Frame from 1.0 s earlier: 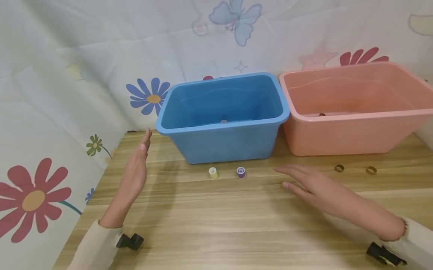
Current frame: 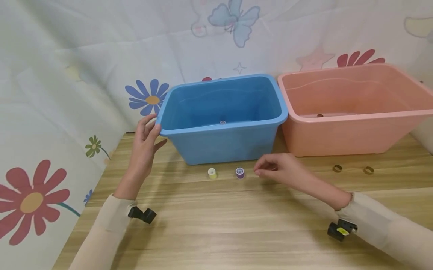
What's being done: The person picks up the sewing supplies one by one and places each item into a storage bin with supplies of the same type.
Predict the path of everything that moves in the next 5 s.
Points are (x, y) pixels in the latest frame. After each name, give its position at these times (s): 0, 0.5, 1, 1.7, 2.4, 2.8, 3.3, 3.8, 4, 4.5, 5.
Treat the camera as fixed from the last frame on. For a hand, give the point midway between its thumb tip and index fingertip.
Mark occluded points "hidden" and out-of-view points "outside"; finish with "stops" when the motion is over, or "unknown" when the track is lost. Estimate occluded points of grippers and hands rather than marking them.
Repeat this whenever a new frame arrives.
purple thread spool: (239, 173) (239, 173) (239, 173) (240, 173) (240, 173) (240, 171) (240, 166) (243, 160) (245, 158) (247, 153) (249, 142)
right hand: (251, 171) (244, 166) (237, 171) (235, 173) (234, 173) (235, 172) (234, 167) (237, 162) (239, 160) (240, 156) (242, 146)

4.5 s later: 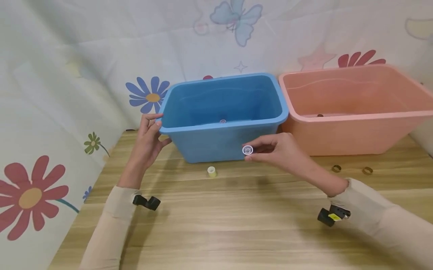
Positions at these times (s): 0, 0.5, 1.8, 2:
purple thread spool: (248, 151) (250, 140) (243, 100) (240, 91)
right hand: (241, 154) (243, 144) (236, 105) (234, 95)

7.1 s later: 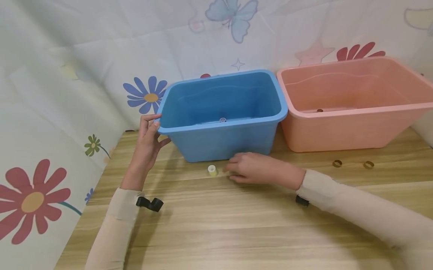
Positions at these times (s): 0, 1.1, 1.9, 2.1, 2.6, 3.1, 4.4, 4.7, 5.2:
yellow thread spool: (212, 170) (211, 171) (206, 176) (206, 176) (207, 173) (213, 168) (214, 161) (214, 162) (218, 158)
right hand: (222, 174) (208, 171) (201, 176) (201, 176) (203, 174) (208, 169) (209, 162) (208, 163) (212, 160)

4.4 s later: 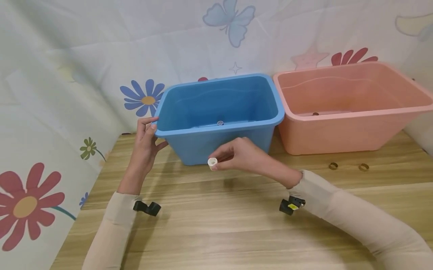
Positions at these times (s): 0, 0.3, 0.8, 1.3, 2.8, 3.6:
yellow thread spool: (212, 164) (212, 164) (216, 160) (212, 160) (202, 133) (206, 111)
right hand: (207, 165) (206, 166) (209, 163) (206, 162) (197, 136) (200, 115)

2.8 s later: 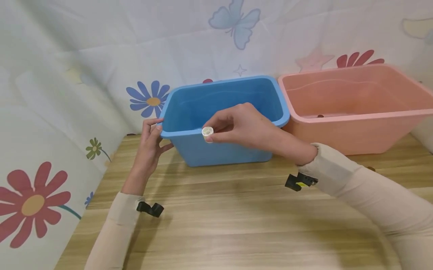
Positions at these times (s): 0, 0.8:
yellow thread spool: (208, 133) (212, 112)
right hand: (202, 137) (206, 116)

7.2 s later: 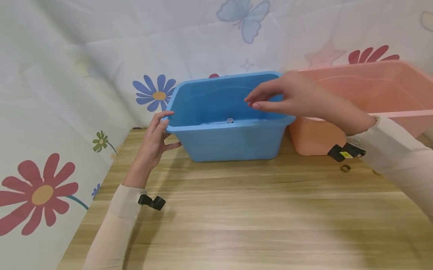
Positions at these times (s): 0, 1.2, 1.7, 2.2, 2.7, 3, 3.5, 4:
right hand: (247, 108) (268, 147) (293, 164) (323, 172) (336, 169) (349, 165) (362, 164) (372, 167)

